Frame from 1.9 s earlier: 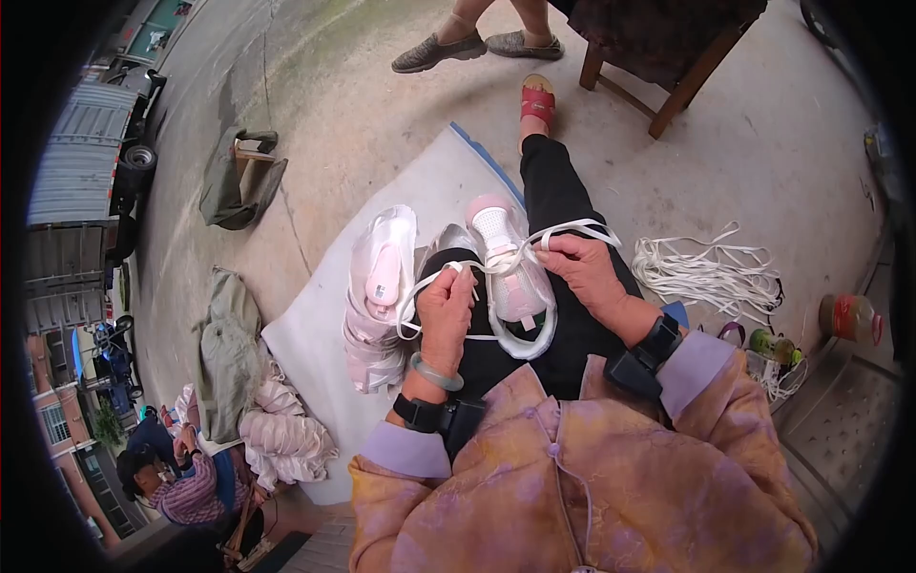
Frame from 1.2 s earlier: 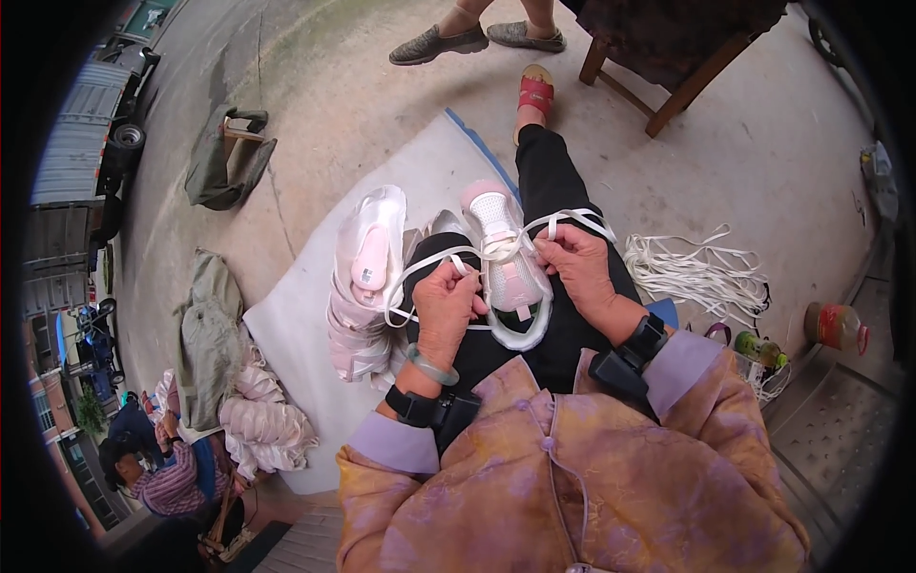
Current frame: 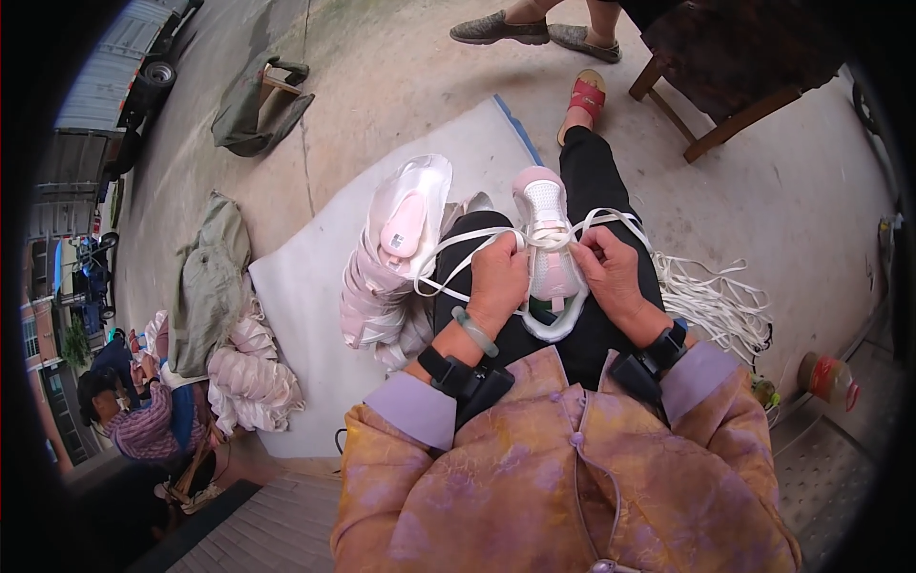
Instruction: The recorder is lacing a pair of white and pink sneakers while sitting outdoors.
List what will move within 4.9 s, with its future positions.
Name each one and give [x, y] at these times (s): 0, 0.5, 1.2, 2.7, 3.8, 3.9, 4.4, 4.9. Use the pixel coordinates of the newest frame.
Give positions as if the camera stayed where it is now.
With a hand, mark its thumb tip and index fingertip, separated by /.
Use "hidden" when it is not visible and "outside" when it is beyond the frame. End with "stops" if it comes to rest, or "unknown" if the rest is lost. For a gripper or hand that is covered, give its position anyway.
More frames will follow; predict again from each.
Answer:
left hand: [523, 248]/[522, 260] [538, 270]/[521, 247] [527, 270]/[519, 253] [526, 269]/[526, 265] [539, 264]/[539, 253] [538, 271]/[539, 255] [517, 240]/[513, 221] [509, 241]/[506, 233]
right hand: [572, 249]/[584, 247] [553, 266]/[555, 258] [628, 272]/[632, 271] [569, 271]/[566, 255] [560, 263]/[557, 245] [568, 263]/[562, 247] [664, 274]/[664, 267] [582, 278]/[572, 257]

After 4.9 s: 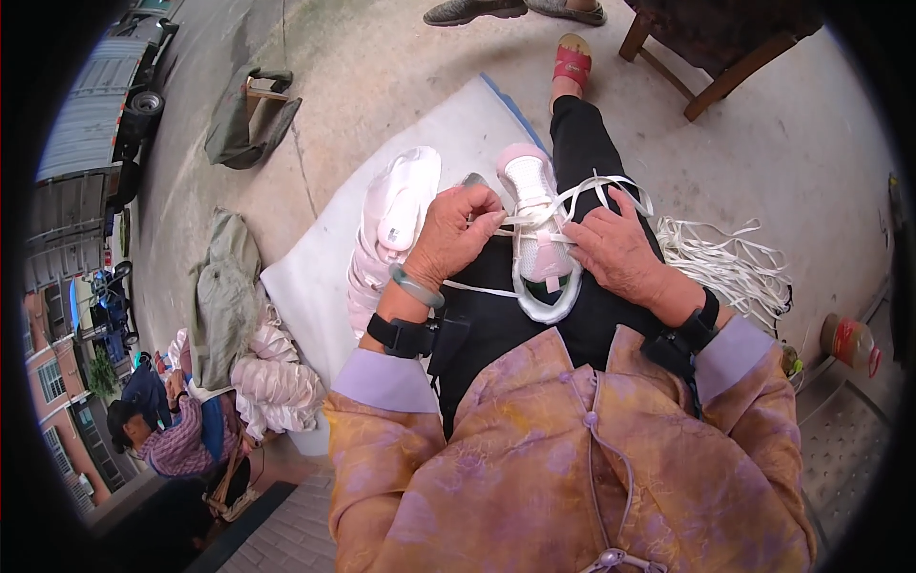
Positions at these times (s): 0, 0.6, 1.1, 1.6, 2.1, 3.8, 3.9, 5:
white and pink sneaker: [537, 232] [537, 232] [539, 231] [544, 220] [546, 216] [549, 232] [552, 232] [564, 226]
white shoelace: [538, 218] [544, 222] [542, 219] [560, 210] [569, 205] [544, 226] [546, 226] [554, 209]
left hand: [499, 225]/[496, 217] [511, 232]/[513, 210] [516, 253]/[500, 242] [551, 238]/[551, 228] [564, 231]/[556, 231] [524, 284]/[530, 282] [527, 286]/[535, 285] [517, 300]/[533, 289]
right hand: [582, 254]/[569, 234] [740, 255]/[741, 258] [611, 271]/[617, 226] [565, 259]/[569, 226] [575, 250]/[569, 220] [567, 243]/[560, 218] [562, 238]/[554, 216] [514, 258]/[513, 264]

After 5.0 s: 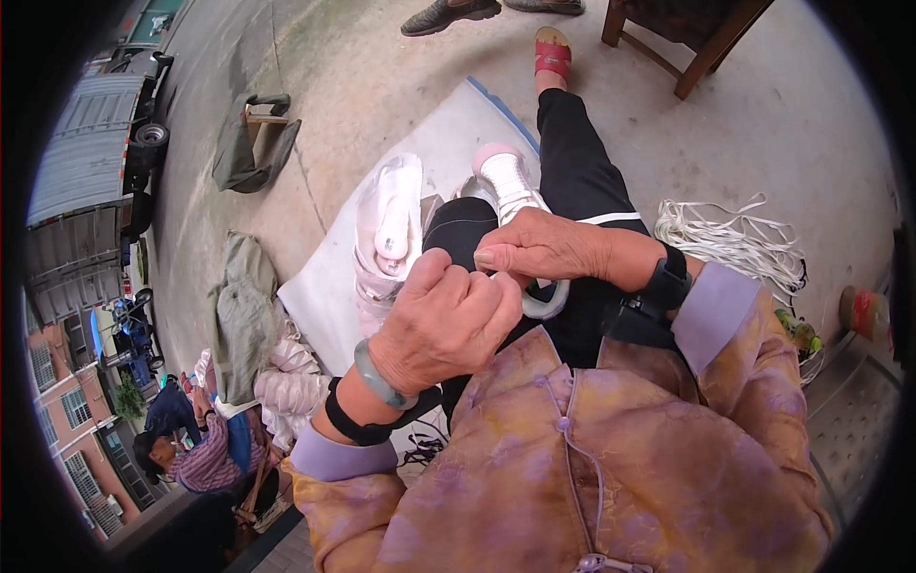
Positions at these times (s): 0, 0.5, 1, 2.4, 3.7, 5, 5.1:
white shoelace: [520, 205] [522, 223] hidden [520, 210] [517, 210] [522, 224] [523, 224]
left hand: [490, 297]/[501, 285] [484, 254]/[483, 243] [508, 264]/[512, 246] [504, 255]/[509, 241] [501, 253]/[508, 235] [369, 300]/[361, 290] [390, 290]/[380, 276]
right hand: [487, 257]/[490, 263] [820, 60]/[786, 29] unknown

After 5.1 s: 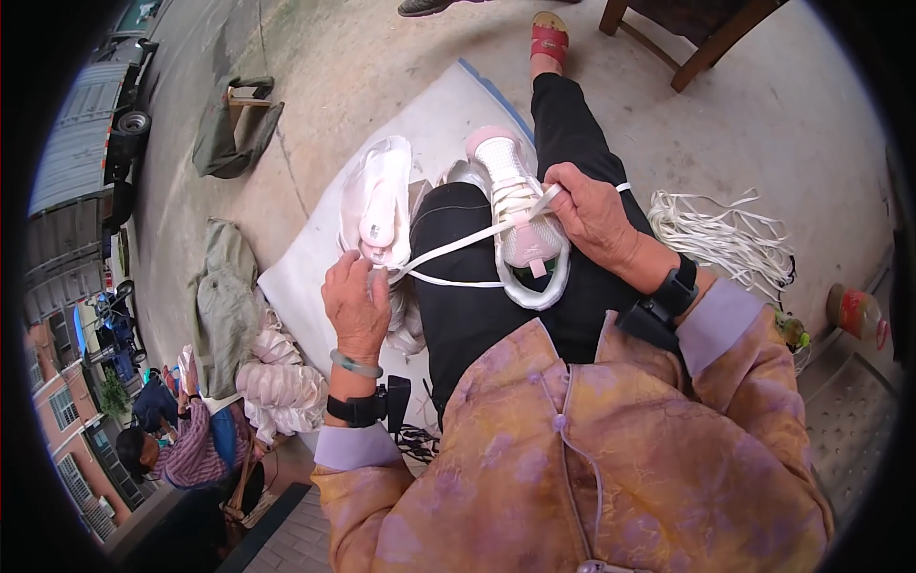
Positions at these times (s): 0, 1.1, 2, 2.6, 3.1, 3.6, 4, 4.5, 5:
left hand: [379, 278]/[368, 263] [300, 328]/[298, 326] [488, 208]/[489, 225] [468, 226]/[474, 233] [487, 240]/[489, 239] [492, 225]/[495, 235] [502, 221]/[498, 227] [507, 250]/[496, 233] [508, 247]/[504, 239]
right hand: [551, 198]/[549, 184] [723, 199]/[721, 192] [555, 200]/[552, 207] [562, 206]/[561, 208] [559, 210]/[558, 212] [555, 224]/[565, 213] [561, 239]/[576, 219] [522, 245]/[525, 237] [594, 259]/[596, 254]

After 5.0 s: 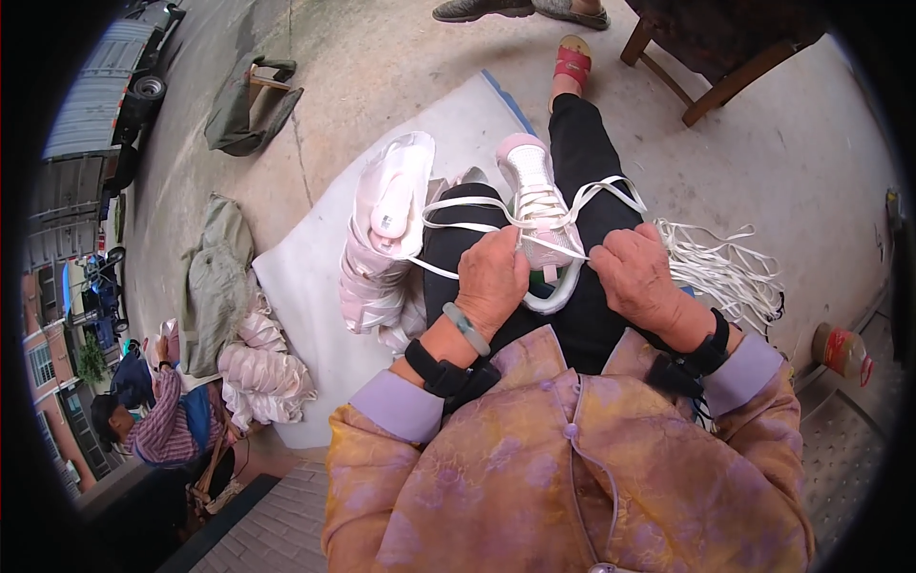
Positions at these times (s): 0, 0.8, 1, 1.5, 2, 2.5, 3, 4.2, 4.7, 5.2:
left hand: [520, 250]/[516, 242] [489, 223]/[491, 216] [508, 223]/[517, 232] [537, 229]/[535, 221] [550, 238]/[549, 228] [343, 313]/[341, 317] [463, 264]/[458, 232] [498, 266]/[484, 202] [455, 291]/[470, 269] [336, 310]/[331, 310]
right hand: [601, 270]/[604, 265] [615, 270]/[611, 248] [588, 272]/[585, 251] [578, 246]/[586, 236] [562, 243]/[567, 234] [565, 246]/[563, 227] [574, 233]/[579, 218] [620, 269]/[625, 273] [686, 260]/[690, 255] [731, 254]/[731, 246]

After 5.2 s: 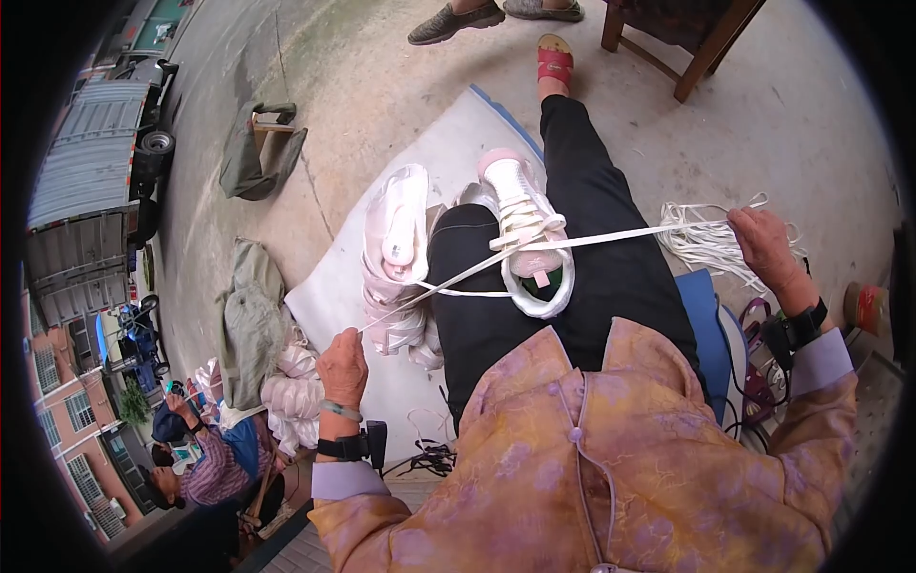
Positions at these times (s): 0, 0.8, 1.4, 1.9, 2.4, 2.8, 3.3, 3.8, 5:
white and pink sneaker: [528, 231] [528, 231] [528, 231] [534, 231] [528, 226] [526, 226] [526, 227] [514, 216] [523, 228]
white shoelace: [527, 233] [529, 229] [532, 227] [538, 222] [537, 221] [534, 221] [535, 225] [526, 212] [533, 232]
left hand: [359, 336]/[355, 336] [485, 229]/[491, 243] [471, 258]/[476, 263] [483, 248]/[481, 252] [490, 245]/[490, 243] [497, 247]/[488, 244] [494, 259]/[489, 251] [487, 244]/[475, 241] [529, 268]/[534, 263]
right hand: [735, 229]/[734, 220] [566, 236]/[565, 239] [569, 232]/[567, 233] [574, 244]/[589, 250] [522, 269]/[533, 278] [529, 268]/[533, 277] [517, 273]/[520, 273] [506, 257]/[509, 262] [590, 241]/[585, 238]

